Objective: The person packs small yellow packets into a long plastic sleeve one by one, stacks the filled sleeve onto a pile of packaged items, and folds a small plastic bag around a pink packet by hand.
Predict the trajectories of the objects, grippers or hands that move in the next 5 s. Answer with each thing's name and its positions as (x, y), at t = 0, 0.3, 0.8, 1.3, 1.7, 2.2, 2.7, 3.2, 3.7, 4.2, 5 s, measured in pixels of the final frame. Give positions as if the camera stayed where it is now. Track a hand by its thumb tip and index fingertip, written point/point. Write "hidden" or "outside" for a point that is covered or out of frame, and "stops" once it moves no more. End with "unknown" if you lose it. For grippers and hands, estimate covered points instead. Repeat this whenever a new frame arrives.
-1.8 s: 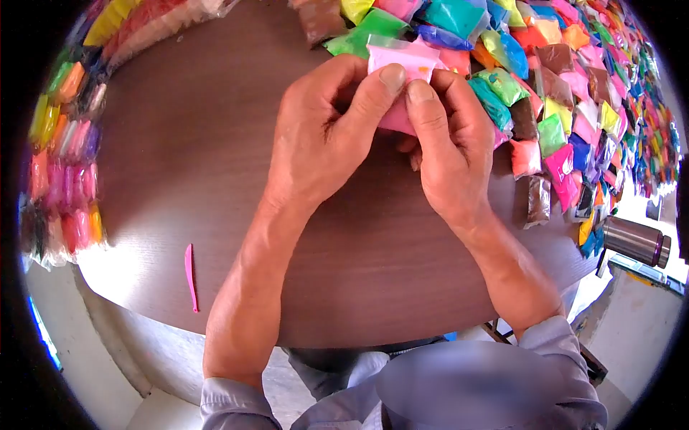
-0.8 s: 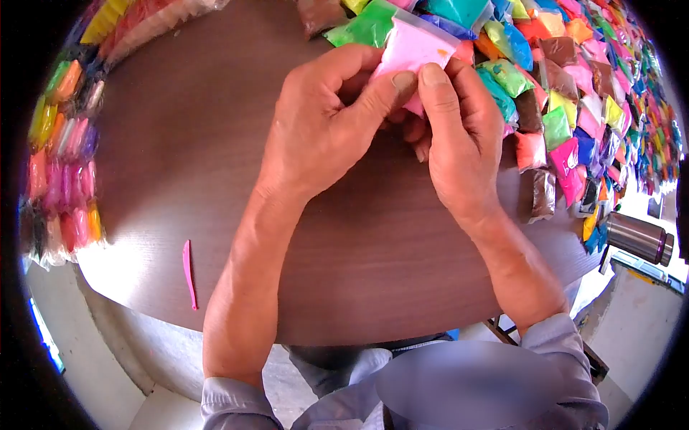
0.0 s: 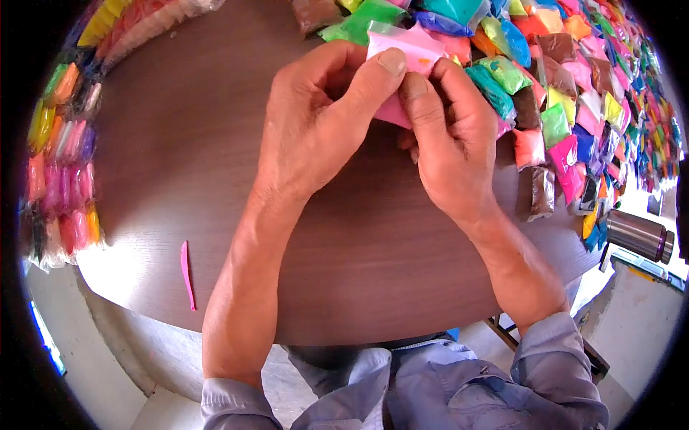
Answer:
small pink packet in a clear plastic bag: (403, 77) (397, 82) (386, 92) (384, 96) (386, 103) (388, 109) (386, 113) (387, 111) (387, 103) (391, 97) (397, 76)
left hand: (394, 59)/(391, 73) (386, 59)/(380, 73) (384, 57)/(379, 67) (383, 53)/(382, 67) (390, 56)/(385, 70) (395, 59)/(387, 75) (390, 63)/(381, 80) (391, 63)/(381, 78) (389, 62)/(374, 83) (386, 60)/(365, 89) (394, 65)/(389, 69)
right hand: (405, 78)/(402, 92) (405, 75)/(402, 93) (397, 84)/(397, 103) (399, 84)/(401, 107) (403, 85)/(397, 102) (407, 80)/(397, 95) (406, 80)/(396, 92) (411, 75)/(397, 89) (405, 77)/(395, 88) (403, 76)/(405, 90) (410, 74)/(408, 79)

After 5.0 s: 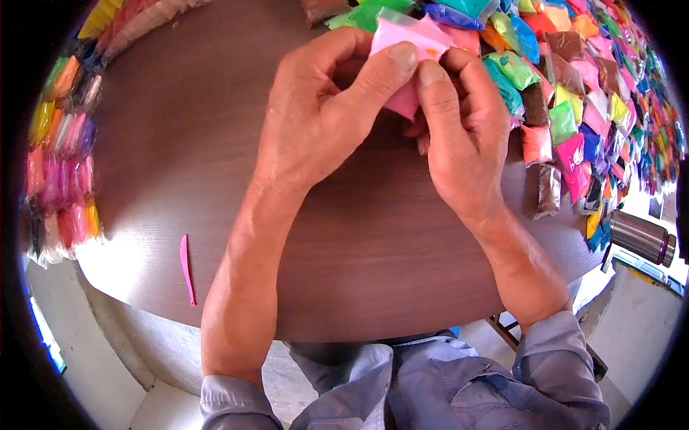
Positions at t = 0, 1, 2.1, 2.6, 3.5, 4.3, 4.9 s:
small pink packet in a clear plastic bag: (408, 67) (416, 51) (418, 53) (412, 61) (402, 79) (396, 89) (395, 96)
left hand: (406, 55)/(399, 59) (401, 61)/(396, 49) (407, 61)/(399, 54) (405, 55)/(394, 50) (394, 43)/(393, 51) (388, 43)/(389, 52) (391, 50)/(389, 63)
right hand: (423, 64)/(419, 70) (432, 60)/(418, 52) (430, 60)/(417, 65) (413, 70)/(416, 81) (409, 77)/(418, 99) (408, 75)/(409, 86) (411, 75)/(407, 88)

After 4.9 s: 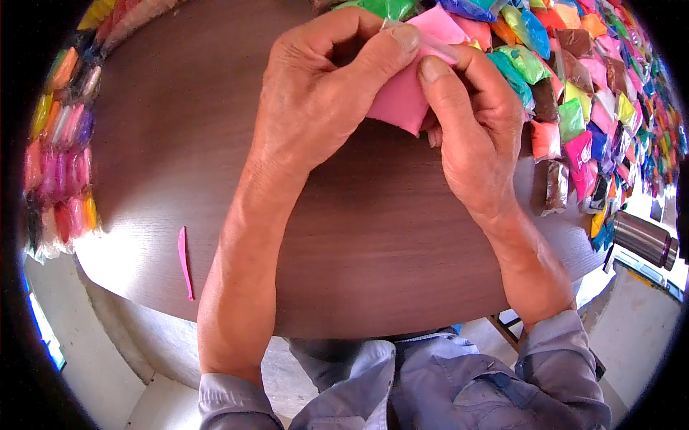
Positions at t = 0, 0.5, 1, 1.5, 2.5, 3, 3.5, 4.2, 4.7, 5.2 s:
small pink packet in a clear plastic bag: (407, 84) (412, 81) (415, 76) (423, 65) (425, 41) (426, 39) (424, 48) (413, 59) (409, 65) (407, 74)
left hand: (404, 36)/(400, 50) (403, 37)/(401, 47) (411, 40)/(406, 49) (414, 40)/(408, 40) (417, 54)/(407, 41) (413, 57)/(411, 39) (417, 53)/(416, 42) (403, 48)/(400, 45) (399, 48)/(400, 47) (402, 54)/(404, 44)
right hand: (424, 63)/(419, 76) (433, 54)/(422, 64) (430, 57)/(427, 67) (434, 53)/(433, 67) (438, 67)/(431, 45) (439, 68)/(433, 46) (432, 69)/(427, 55) (426, 70)/(422, 71) (425, 74)/(427, 78) (424, 78)/(422, 76)

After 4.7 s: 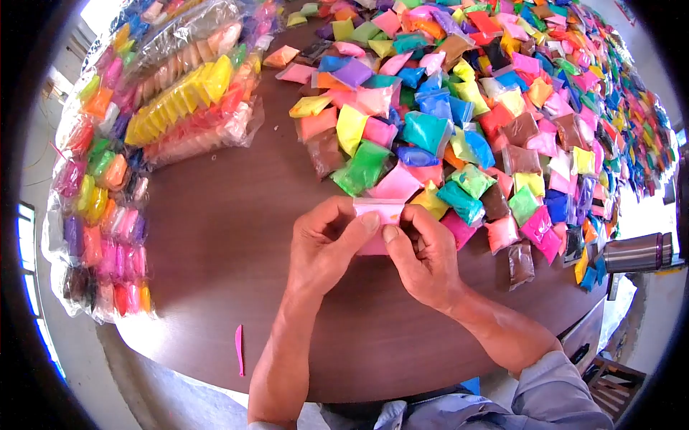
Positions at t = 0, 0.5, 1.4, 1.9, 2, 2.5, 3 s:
small pink packet in a clear plastic bag: (378, 226) (377, 231) (379, 234) (382, 235) (383, 230) (379, 223) (357, 256)
left hand: (370, 216)/(372, 213) (373, 219)/(374, 210) (376, 216)/(378, 212) (377, 217)/(377, 213) (375, 215)/(375, 213) (370, 213)/(369, 212) (314, 292)/(301, 281)
right hand: (387, 231)/(391, 230) (387, 233)/(387, 230) (389, 229)/(386, 221) (393, 226)/(390, 219) (395, 224)/(394, 216) (390, 226)/(390, 224) (368, 262)/(371, 243)

